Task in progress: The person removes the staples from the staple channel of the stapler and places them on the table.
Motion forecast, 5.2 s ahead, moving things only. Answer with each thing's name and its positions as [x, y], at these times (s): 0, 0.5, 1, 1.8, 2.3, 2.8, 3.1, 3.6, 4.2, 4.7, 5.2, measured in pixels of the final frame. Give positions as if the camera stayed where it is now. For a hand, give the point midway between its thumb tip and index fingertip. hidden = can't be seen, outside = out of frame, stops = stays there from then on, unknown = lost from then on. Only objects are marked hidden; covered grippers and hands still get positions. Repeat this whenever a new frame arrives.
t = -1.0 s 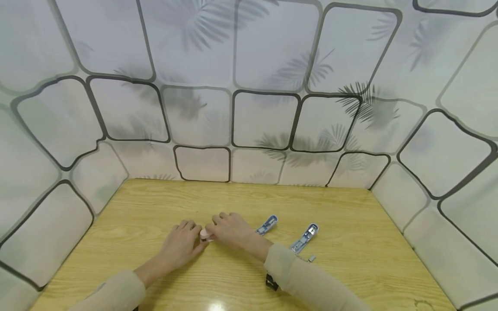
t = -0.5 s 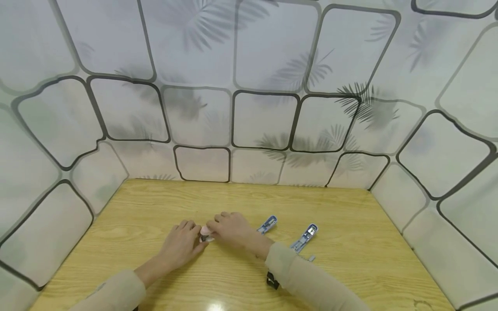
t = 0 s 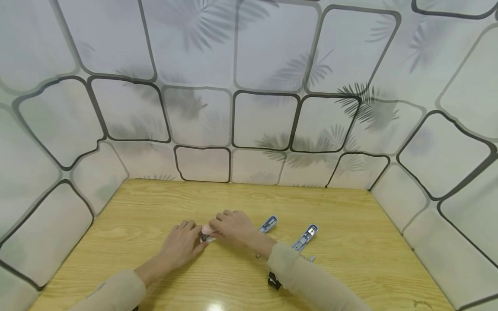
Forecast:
right hand: [212, 231] [214, 223] [218, 222] [226, 222] [226, 221] [228, 220] [226, 225] [216, 230] [211, 231] stops

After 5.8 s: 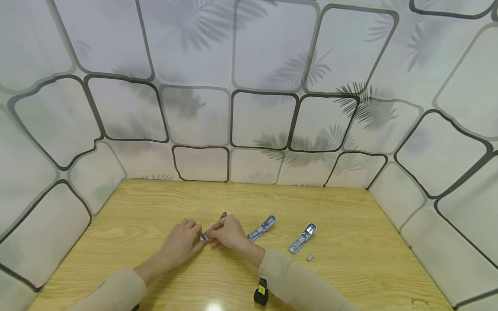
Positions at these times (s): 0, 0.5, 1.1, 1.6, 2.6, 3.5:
right hand: [208, 234] [209, 234] [210, 232] [207, 233] [215, 240] [208, 259]

